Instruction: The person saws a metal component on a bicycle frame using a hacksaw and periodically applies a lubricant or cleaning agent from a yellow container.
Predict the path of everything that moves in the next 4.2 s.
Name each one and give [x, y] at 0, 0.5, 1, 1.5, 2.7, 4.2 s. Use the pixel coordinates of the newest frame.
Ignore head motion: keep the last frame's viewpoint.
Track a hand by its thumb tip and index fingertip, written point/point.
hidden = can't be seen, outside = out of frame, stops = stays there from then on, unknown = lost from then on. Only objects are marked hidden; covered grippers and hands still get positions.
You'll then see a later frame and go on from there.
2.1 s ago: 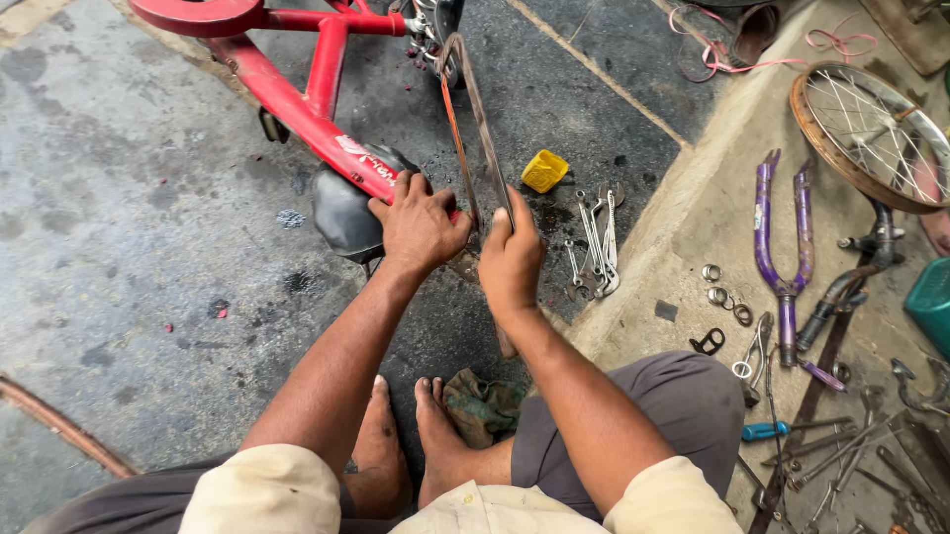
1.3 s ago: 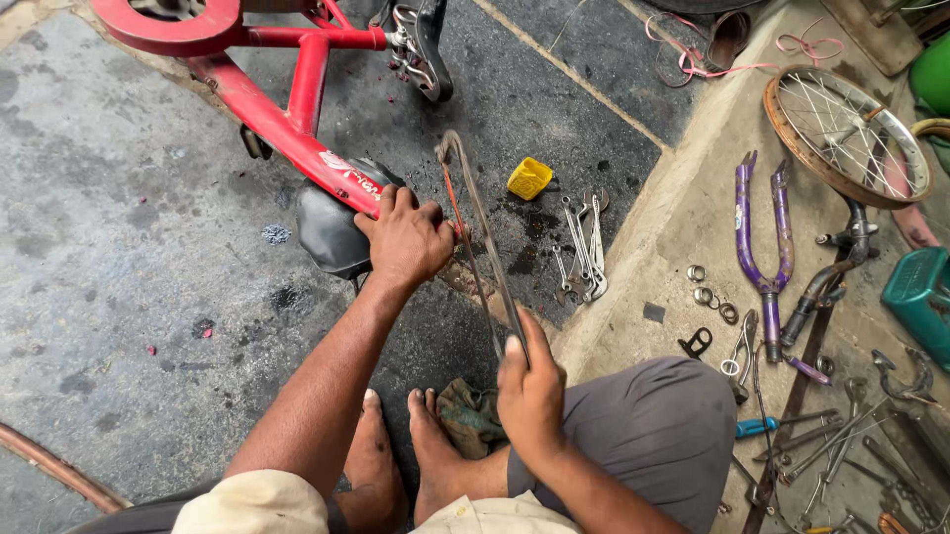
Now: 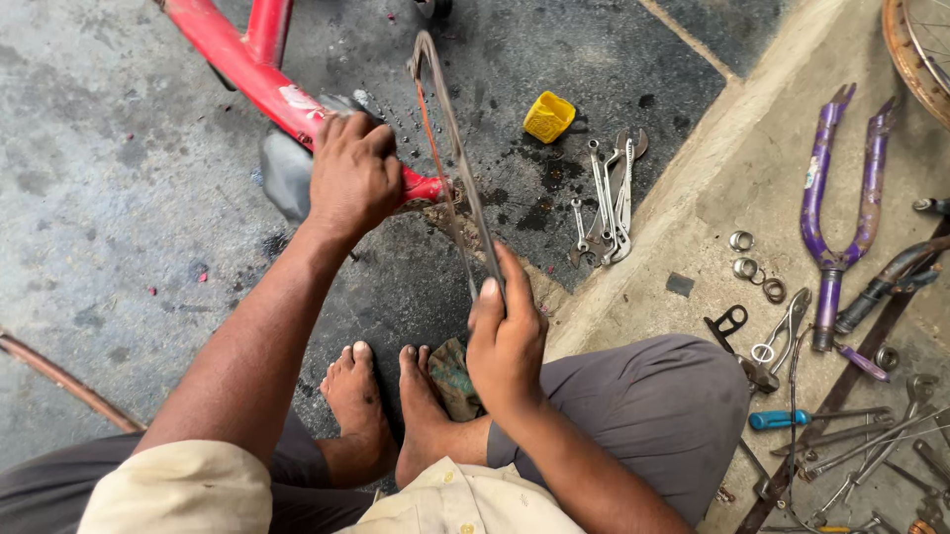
hacksaw with orange blade: [465, 185] [458, 181] [443, 130] [432, 103] [470, 209] [487, 253]
right hand: [490, 280]/[495, 245] [490, 291]/[495, 253] [469, 229]/[475, 192] [458, 200]/[466, 166] [509, 327]/[517, 293] [525, 361]/[531, 320]

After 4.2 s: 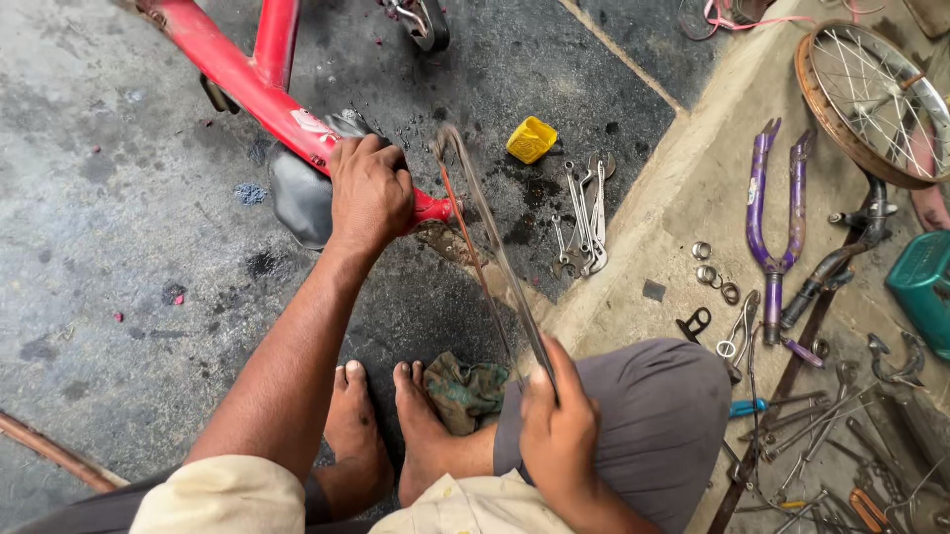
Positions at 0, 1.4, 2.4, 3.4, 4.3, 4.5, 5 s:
hacksaw with orange blade: [497, 264] [468, 178] [466, 134] [470, 117] [506, 240] [503, 241] [493, 237]
right hand: [535, 363]/[539, 325] [501, 280]/[507, 248] [486, 245]/[496, 205] [480, 203]/[491, 171] [534, 346]/[540, 313] [540, 339]/[545, 303] [521, 343]/[528, 306]

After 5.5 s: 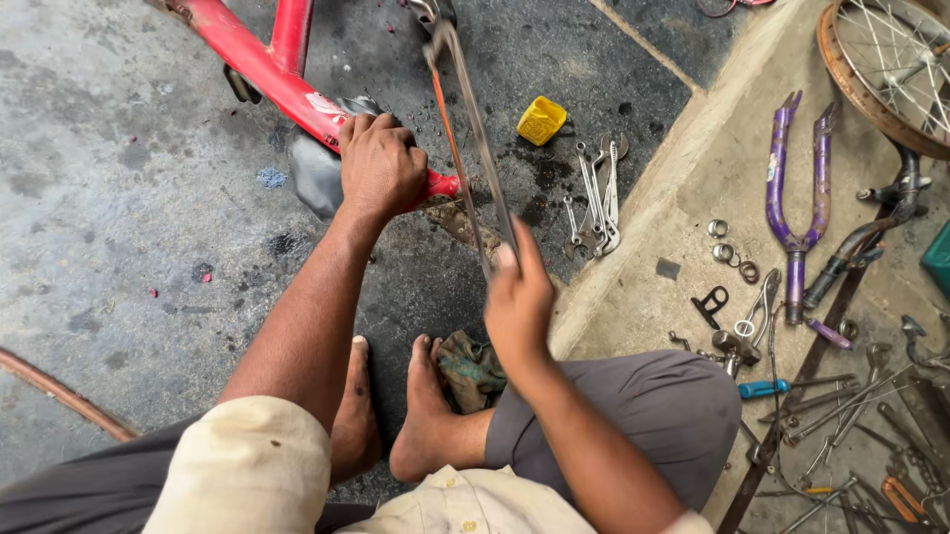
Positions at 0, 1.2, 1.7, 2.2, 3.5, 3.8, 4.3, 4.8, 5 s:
hacksaw with orange blade: [481, 156] [496, 205] [490, 179] [472, 132] [508, 242] [466, 88] [456, 98] [459, 90] [487, 176]
right hand: [506, 250]/[512, 218] [522, 320]/[535, 287] [515, 281]/[525, 250] [495, 233]/[504, 205] [543, 345]/[551, 312] [487, 178]/[497, 150] [477, 178]/[484, 147] [483, 185]/[495, 154] [508, 281]/[518, 250]

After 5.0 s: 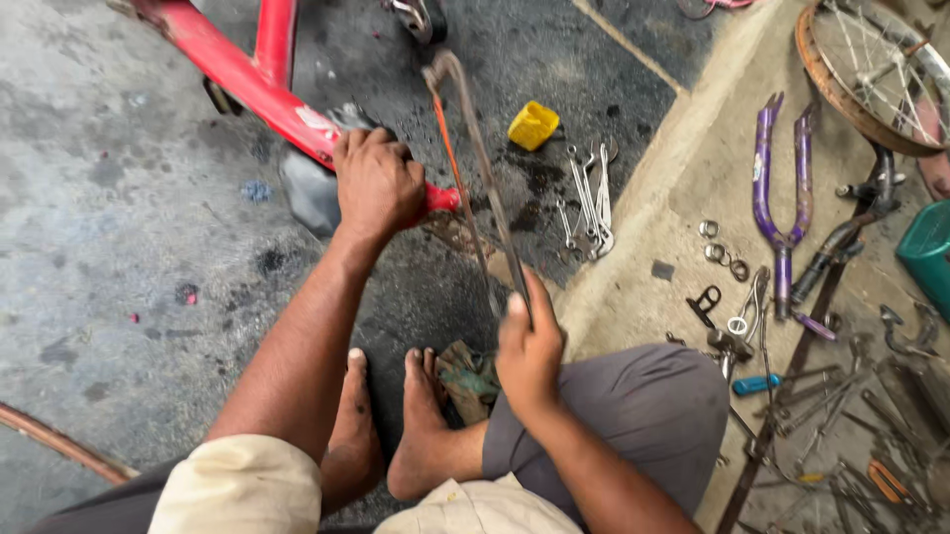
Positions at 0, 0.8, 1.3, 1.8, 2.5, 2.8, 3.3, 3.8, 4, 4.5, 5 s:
hacksaw with orange blade: [487, 185] [480, 197] [488, 186] [466, 116] [464, 92] [493, 217] [502, 207] [497, 200] [462, 127] [474, 162] [490, 189]
right hand: [512, 289]/[520, 258] [506, 309]/[515, 275] [518, 298]/[522, 268] [502, 198]/[507, 178] [491, 180]/[499, 151] [530, 331]/[535, 301] [537, 313]/[543, 281] [538, 307]/[542, 279] [498, 227]/[503, 201] [503, 248]/[506, 224] [523, 286]/[527, 257]

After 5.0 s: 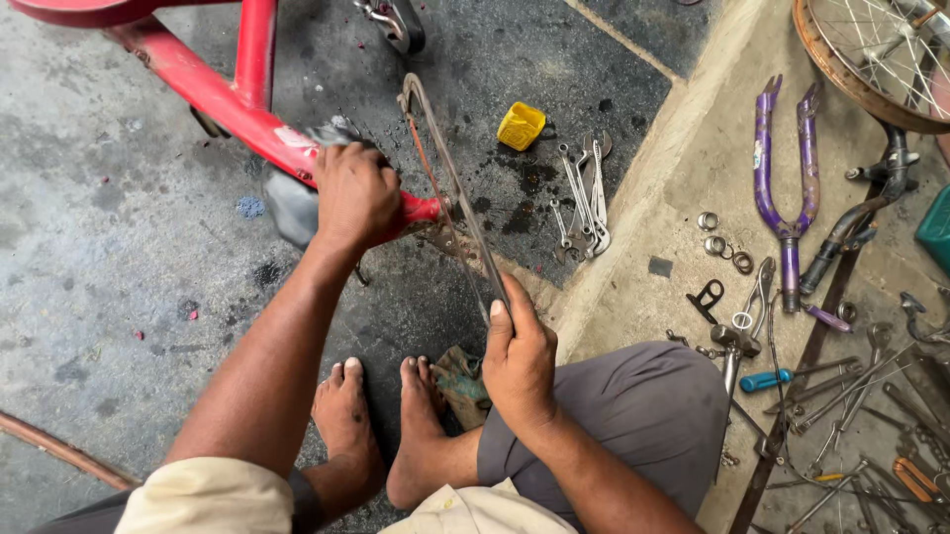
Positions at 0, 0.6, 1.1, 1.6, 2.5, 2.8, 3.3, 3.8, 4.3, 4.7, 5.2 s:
hacksaw with orange blade: [457, 200] [463, 244] [481, 243] [468, 227] [474, 232] [473, 229] [473, 228] [473, 230] [471, 225] [428, 231] [429, 221]
small yellow plastic container: [521, 126] [521, 126] [546, 111] [514, 147] [421, 251] [420, 251] [415, 261] [415, 263] [415, 273] [166, 325] [151, 320]
left hand: [386, 162]/[379, 162] [534, 110]/[542, 91] [548, 95]/[552, 87] unknown
right hand: [497, 299]/[500, 269] [488, 346]/[493, 307] [503, 352]/[510, 311] [507, 328]/[508, 295] [505, 329]/[507, 295] [503, 328]/[504, 296] [503, 332]/[505, 298] [503, 334]/[504, 300] [501, 333]/[503, 299] [479, 331]/[479, 301] [480, 335]/[479, 300]

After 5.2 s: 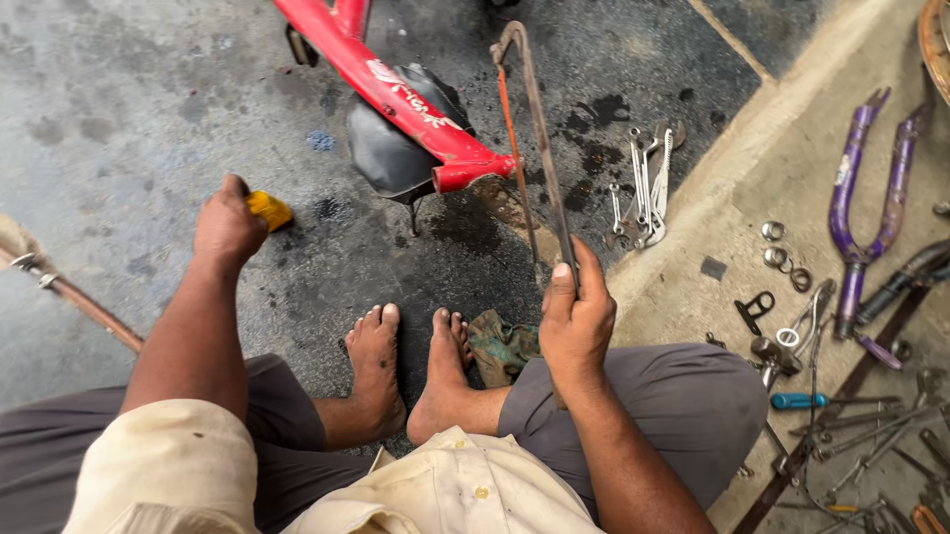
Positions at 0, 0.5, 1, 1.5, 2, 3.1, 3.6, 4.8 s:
hacksaw with orange blade: [540, 156] [572, 179] [570, 192] [554, 196] [548, 180] [540, 119] [540, 101] [540, 88]
left hand: [261, 218]/[244, 197] [369, 128]/[362, 116] [444, 138]/[445, 114] [426, 108]/[426, 81] [441, 96]/[424, 88] [443, 99]/[428, 92] [450, 103]/[435, 96] [457, 97]/[444, 90]
right hand: [562, 267]/[566, 239] [599, 304]/[601, 274] [597, 311]/[599, 281] [591, 323]/[592, 295] [575, 302]/[583, 273] [566, 236]/[572, 216] [562, 208]/[569, 185] [562, 220]/[569, 199]

